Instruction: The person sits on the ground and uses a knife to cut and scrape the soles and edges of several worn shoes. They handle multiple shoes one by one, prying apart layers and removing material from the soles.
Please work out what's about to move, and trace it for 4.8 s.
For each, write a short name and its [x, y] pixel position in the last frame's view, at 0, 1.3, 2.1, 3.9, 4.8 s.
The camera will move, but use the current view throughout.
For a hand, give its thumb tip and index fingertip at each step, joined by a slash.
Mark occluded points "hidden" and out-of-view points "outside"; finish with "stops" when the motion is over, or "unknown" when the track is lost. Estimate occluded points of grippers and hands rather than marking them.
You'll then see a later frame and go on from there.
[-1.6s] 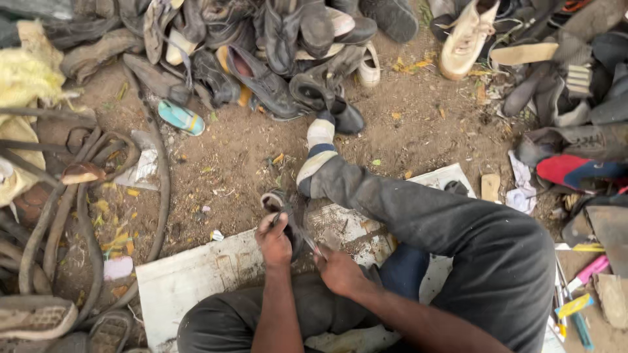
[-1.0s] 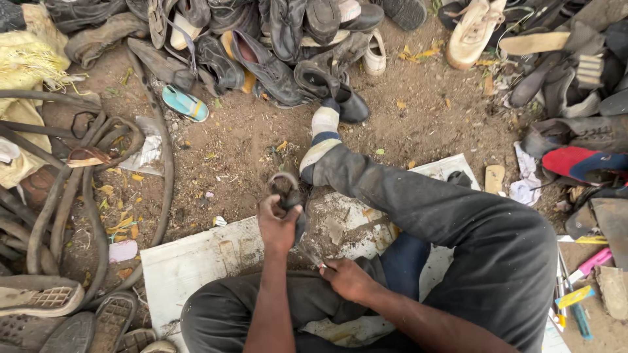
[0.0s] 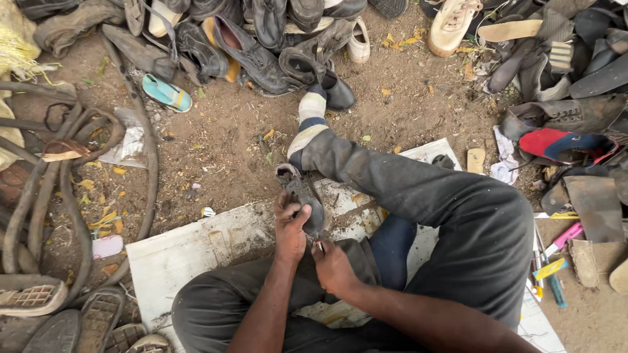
knife: [320, 246] [299, 232] [293, 241] [329, 227] [327, 227]
small worn grey shoe: [301, 199] [272, 217] [269, 230] hidden hidden
black leather shoe: [318, 79] [318, 79] [318, 79] [318, 79] [260, 187]
left hand: [307, 210]/[303, 205] [281, 225]/[273, 222] [264, 239]/[263, 240] [292, 127]/[291, 113] [266, 211]/[247, 206]
right hand: [318, 252]/[319, 255] [305, 236]/[302, 224] [318, 243]/[307, 235] [347, 246]/[337, 220] [342, 243]/[338, 232]

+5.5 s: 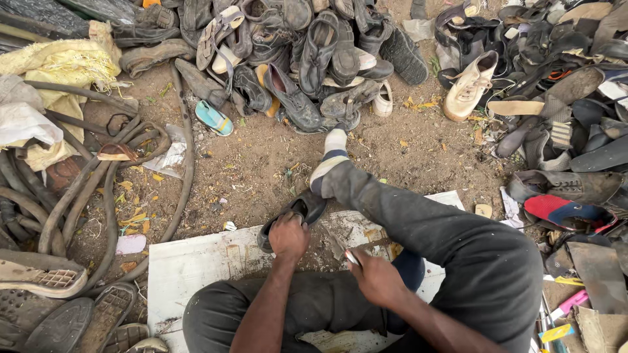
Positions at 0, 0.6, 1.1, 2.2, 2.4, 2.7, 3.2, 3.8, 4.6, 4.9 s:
knife: [347, 255] [328, 245] [313, 241] [304, 261] [308, 261] [332, 255] [353, 282] [354, 257] [345, 265] [341, 286]
black leather shoe: [297, 216] [296, 211] [300, 211] [301, 211] [306, 212] [323, 214] [333, 221] stops
left hand: [305, 226]/[299, 221] [305, 224]/[299, 222] [299, 218]/[293, 220] [289, 236]/[287, 230] [307, 235]/[299, 231] [330, 232]/[320, 238] [330, 226]/[323, 233] [335, 231]/[330, 239] [332, 231]/[328, 236] [329, 226]/[325, 233]
right hand: [350, 263]/[354, 257] [331, 252]/[334, 243] [319, 246]/[317, 255] [300, 262]/[301, 273] [311, 268]/[310, 278] [330, 262]/[330, 265] [351, 296]/[354, 299] [352, 270]/[357, 269] [342, 279]/[345, 272] [340, 295]/[341, 296]

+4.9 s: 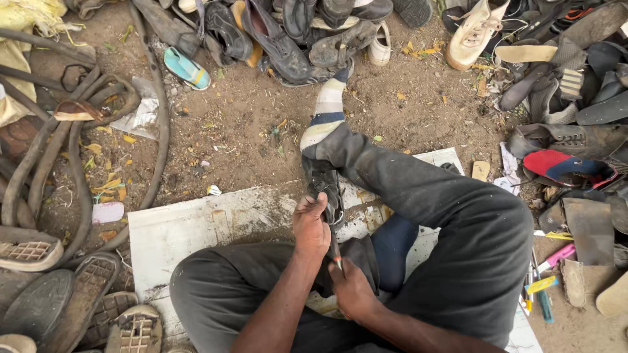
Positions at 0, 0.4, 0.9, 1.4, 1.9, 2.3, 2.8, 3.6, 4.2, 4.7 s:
knife: [336, 255] [337, 253] [338, 250] [350, 215] [340, 211] [330, 203] [322, 220] [310, 230] [309, 232] [330, 241]
black leather shoe: [323, 190] [328, 189] [329, 197] [296, 201] [287, 201] [287, 193] [286, 198] [284, 197] [283, 197] [289, 202]
left hand: [322, 196]/[317, 204] [316, 194]/[315, 202] [316, 220]/[324, 215] [319, 191]/[309, 189] [315, 185]/[300, 180] [312, 181]/[301, 178] [304, 182]/[302, 176] [282, 179]/[280, 175] [270, 182]/[269, 178] [290, 218]/[278, 204]
right hand: [334, 265]/[335, 265] [321, 253]/[316, 253] [337, 256]/[337, 265] [344, 219]/[346, 221] [338, 217]/[343, 216] [330, 213]/[333, 218] [320, 225]/[322, 221] [307, 244]/[314, 243] [311, 249]/[312, 243] [328, 250]/[334, 249]

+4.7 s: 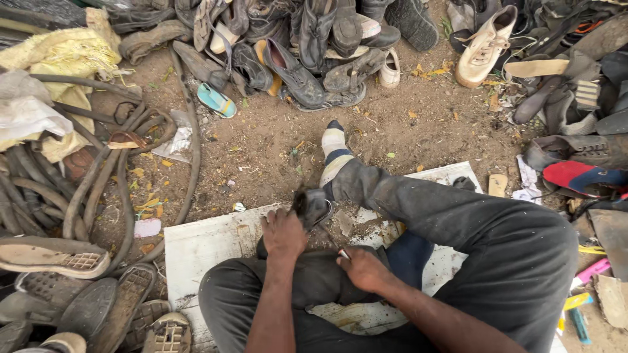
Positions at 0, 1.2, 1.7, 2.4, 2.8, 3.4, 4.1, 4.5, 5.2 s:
knife: [341, 252] [337, 222] [336, 221] [329, 235] [336, 251] [333, 271] [327, 245] [331, 245] [335, 238]
black leather shoe: [302, 214] [307, 193] [309, 192] [312, 197] [322, 205] [315, 209] [315, 217] [313, 222] [308, 215]
left hand: [303, 229]/[293, 216] [320, 217]/[314, 216] [319, 212]/[314, 211] [322, 214]/[320, 214] [317, 210]/[319, 211] [308, 209]/[301, 206] [299, 226]/[284, 227] [292, 241]/[280, 249] [299, 220]/[287, 222]
right hand: [339, 261]/[345, 261] [336, 230]/[338, 225] [335, 229]/[337, 226] [326, 245]/[330, 244] [334, 263]/[338, 267] [326, 268]/[331, 254] [330, 250]/[328, 238] [339, 256]/[334, 250] [339, 245]/[337, 233]

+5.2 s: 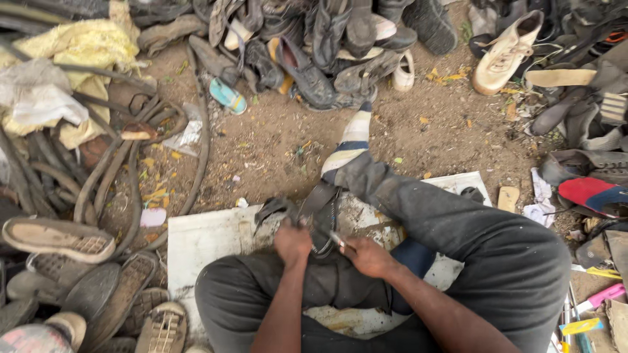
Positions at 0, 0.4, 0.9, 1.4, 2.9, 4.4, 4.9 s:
knife: [338, 240] [335, 241] [336, 225] [344, 214] [325, 225] [327, 212] [329, 218]
black leather shoe: [312, 216] [311, 170] [324, 211] hidden hidden hidden hidden
grey lace-up shoe with red lining: [261, 65] [261, 65] [261, 65] [261, 65] [261, 65] [274, 160] [284, 190]
left hand: [303, 221]/[290, 221] [359, 177]/[331, 156] [314, 212]/[308, 215] [200, 262]/[207, 259] [242, 172]/[251, 173] [266, 209]/[266, 202] [285, 208]/[285, 198]
right hand: [341, 248]/[340, 235] [346, 255]/[343, 241] [345, 244]/[346, 238] [351, 232]/[353, 215] [332, 242]/[336, 233] [331, 231]/[332, 223] [333, 247]/[336, 228]

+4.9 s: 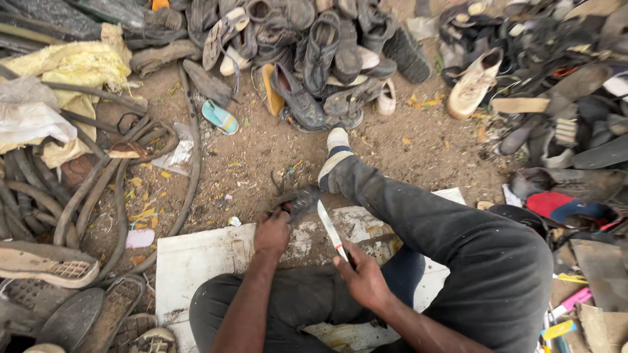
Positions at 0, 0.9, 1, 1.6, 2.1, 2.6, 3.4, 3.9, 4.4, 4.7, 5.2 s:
knife: [332, 233] [315, 217] [323, 232] [321, 237] [321, 236] [320, 241] [348, 263] [354, 259] [347, 255] stops
grey lace-up shoe with red lining: [294, 205] [301, 187] [304, 188] [321, 183] [323, 188] [329, 187] [352, 198] [358, 201] [365, 201] [378, 190] [373, 192]
left hand: [285, 226]/[285, 216] [299, 229]/[302, 218] [298, 229]/[303, 218] [301, 222]/[302, 216] [300, 225]/[300, 222] [306, 227]/[304, 222] [336, 237]/[335, 231] [341, 239]/[343, 233] [334, 232]/[339, 228] [342, 241]/[340, 231] [362, 224]/[357, 220]
right hand: [336, 261]/[338, 243] [324, 240]/[326, 222] [330, 251]/[333, 229] [335, 257]/[333, 232] [325, 243]/[323, 239] [322, 251]/[323, 258] [347, 269]/[348, 260] [353, 268]/[355, 264] [344, 264]/[344, 266] [345, 263]/[346, 266] [339, 257]/[339, 259]

